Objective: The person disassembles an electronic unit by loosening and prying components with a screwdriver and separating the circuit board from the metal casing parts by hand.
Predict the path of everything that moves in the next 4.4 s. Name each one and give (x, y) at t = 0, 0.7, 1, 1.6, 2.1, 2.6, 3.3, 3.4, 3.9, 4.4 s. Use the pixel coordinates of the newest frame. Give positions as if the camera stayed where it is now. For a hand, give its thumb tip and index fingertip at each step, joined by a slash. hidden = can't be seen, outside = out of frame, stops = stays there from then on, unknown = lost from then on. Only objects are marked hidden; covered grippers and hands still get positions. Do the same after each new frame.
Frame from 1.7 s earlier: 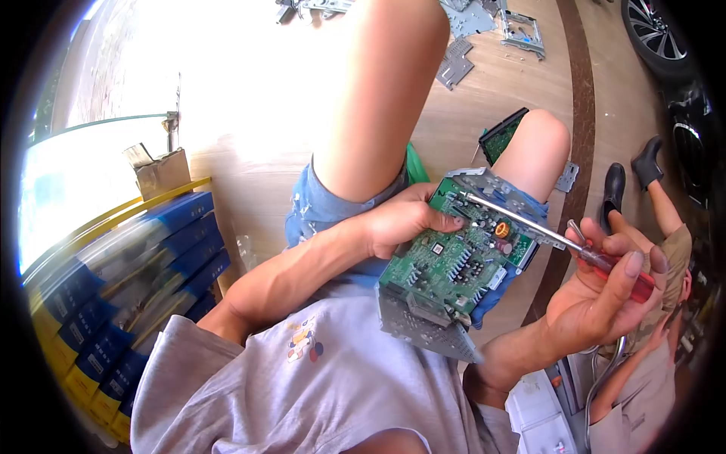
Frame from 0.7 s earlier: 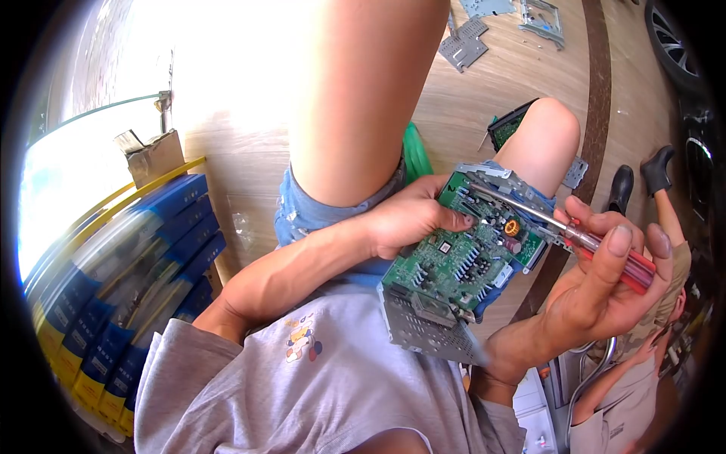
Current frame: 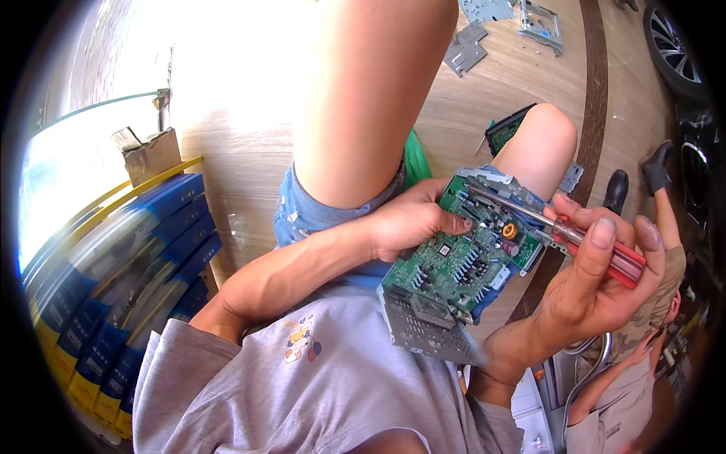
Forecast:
red-handled screwdriver: (565, 232) (558, 227) (562, 231) (566, 239) (580, 264) (592, 293) (568, 282) stops
left hand: (467, 198)/(475, 192) (465, 194)/(475, 188) (465, 192)/(474, 186) (462, 191)/(472, 186) (462, 196)/(472, 190) (460, 219)/(471, 210) (436, 185)/(444, 193) (434, 177)/(441, 189) (456, 205)/(464, 210) (448, 203)/(457, 207)
right hand: (610, 223)/(641, 215) (588, 216)/(631, 202) (588, 215)/(638, 211) (604, 231)/(643, 219) (630, 266)/(664, 245) (648, 317)/(668, 290) (624, 306)/(641, 282) (623, 305)/(640, 281) (617, 299)/(637, 277) (615, 300)/(635, 277)

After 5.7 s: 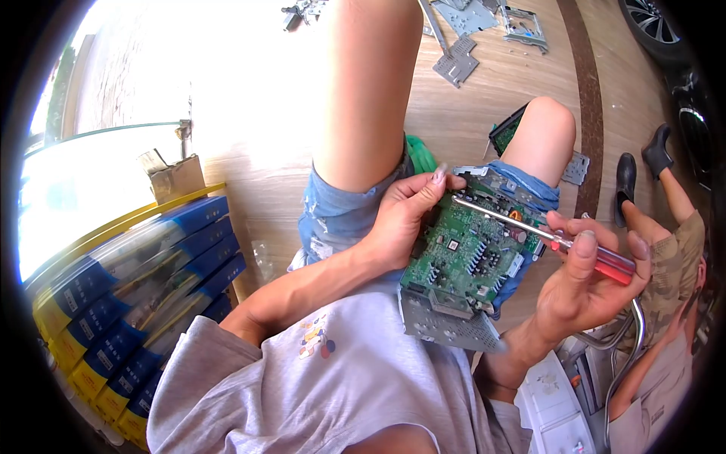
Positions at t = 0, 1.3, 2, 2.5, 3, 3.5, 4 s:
red-handled screwdriver: (556, 238) (560, 226) (562, 224) (552, 231) (533, 251) (540, 245) (546, 243)
right hand: (589, 237)/(633, 228) (606, 227)/(647, 217) (601, 223)/(642, 211) (588, 235)/(635, 233) (526, 268)/(597, 266) (542, 263)/(621, 263) (551, 254)/(649, 247)

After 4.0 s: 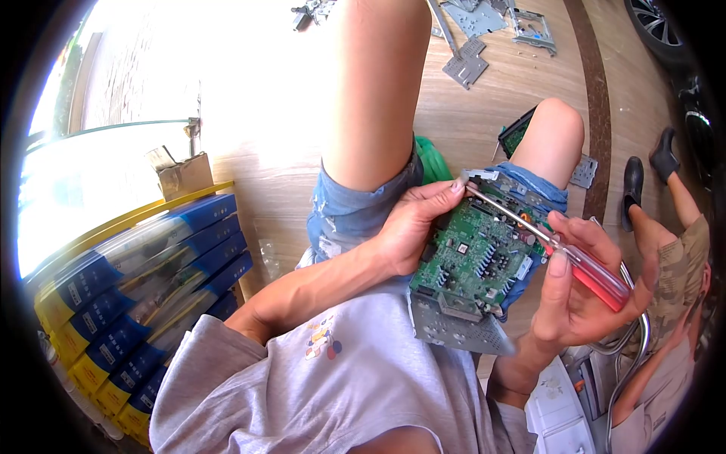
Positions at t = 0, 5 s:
red-handled screwdriver: (556, 244) (558, 187)
right hand: (561, 255)/(657, 249) (569, 195)/(620, 154)

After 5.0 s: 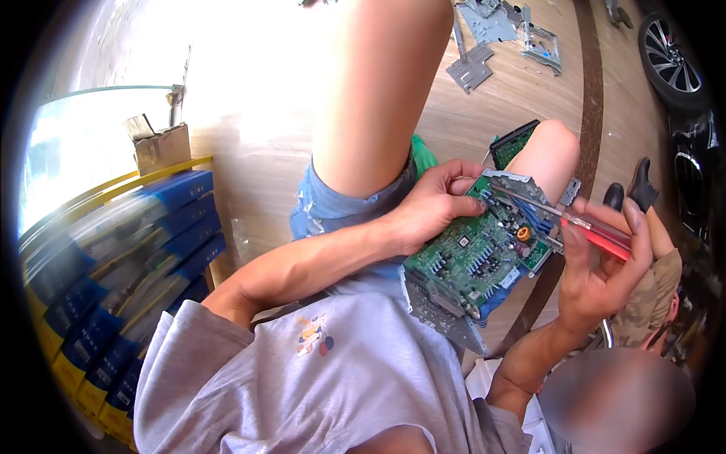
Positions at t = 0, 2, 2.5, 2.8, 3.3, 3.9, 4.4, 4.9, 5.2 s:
red-handled screwdriver: (569, 217) (510, 188) (519, 197) (516, 195) (523, 200) (520, 196) (531, 208) (538, 209) (541, 206)
right hand: (577, 225)/(629, 201) (539, 212)/(572, 170) (541, 225)/(568, 193) (533, 221)/(573, 178) (537, 229)/(562, 211) (529, 227)/(564, 188) (534, 223)/(563, 210) (538, 228)/(577, 209) (532, 224)/(579, 200)

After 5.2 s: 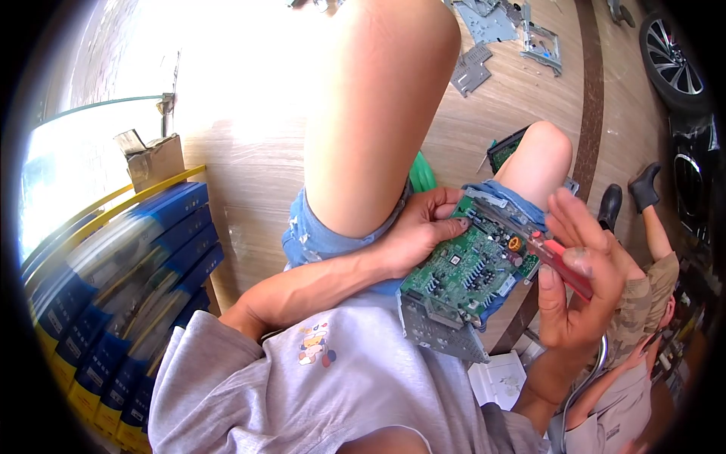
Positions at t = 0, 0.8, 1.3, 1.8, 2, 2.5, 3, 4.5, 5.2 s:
green circuit board in metal chassis: (465, 271) (466, 272) (466, 276) (438, 320) (446, 307) (446, 272) (455, 265) (476, 221) (499, 113)
red-handled screwdriver: (538, 245) (538, 239) (550, 244) (565, 272) (557, 251) (554, 233) (532, 233) (551, 57) (524, 18)
left hand: (464, 227)/(469, 205) (463, 227)/(470, 205) (458, 226)/(466, 204) (457, 217)/(457, 198) (455, 211)/(454, 189) (435, 217)/(440, 210) (439, 218)/(443, 198) (447, 171)/(437, 166) (448, 92)/(418, 75)
right hand: (528, 262)/(575, 241) (545, 260)/(578, 242) (542, 262)/(563, 246) (532, 289)/(577, 267) (537, 262)/(571, 245) (541, 239)/(575, 210) (535, 239)/(559, 235) (560, 61)/(567, 63) (532, 14)/(540, 12)

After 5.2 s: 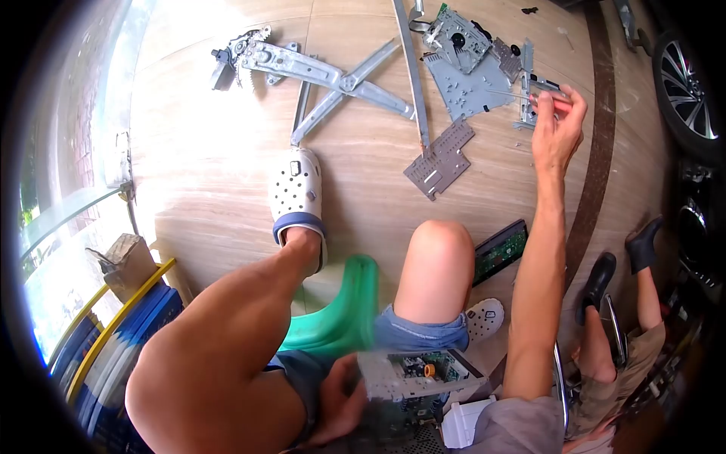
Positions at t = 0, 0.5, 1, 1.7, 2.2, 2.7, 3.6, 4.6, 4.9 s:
green circuit board in metal chassis: (411, 397) (399, 374) (400, 373) (394, 365) (403, 415) (391, 443) outside outside outside
red-handled screwdriver: (531, 99) (515, 95) (514, 92) (508, 90) (565, 119) (625, 442) outside outside outside
left hand: (353, 365)/(328, 307) (308, 349)/(255, 233) (307, 350)/(256, 237) (298, 353)/(262, 232) (380, 401)/(365, 352) (368, 423)/(369, 386) outside outside outside
right hand: (544, 95)/(557, 88) (525, 90)/(538, 84) (523, 88)/(536, 83) (517, 84)/(531, 78) (582, 117)/(598, 108) unknown

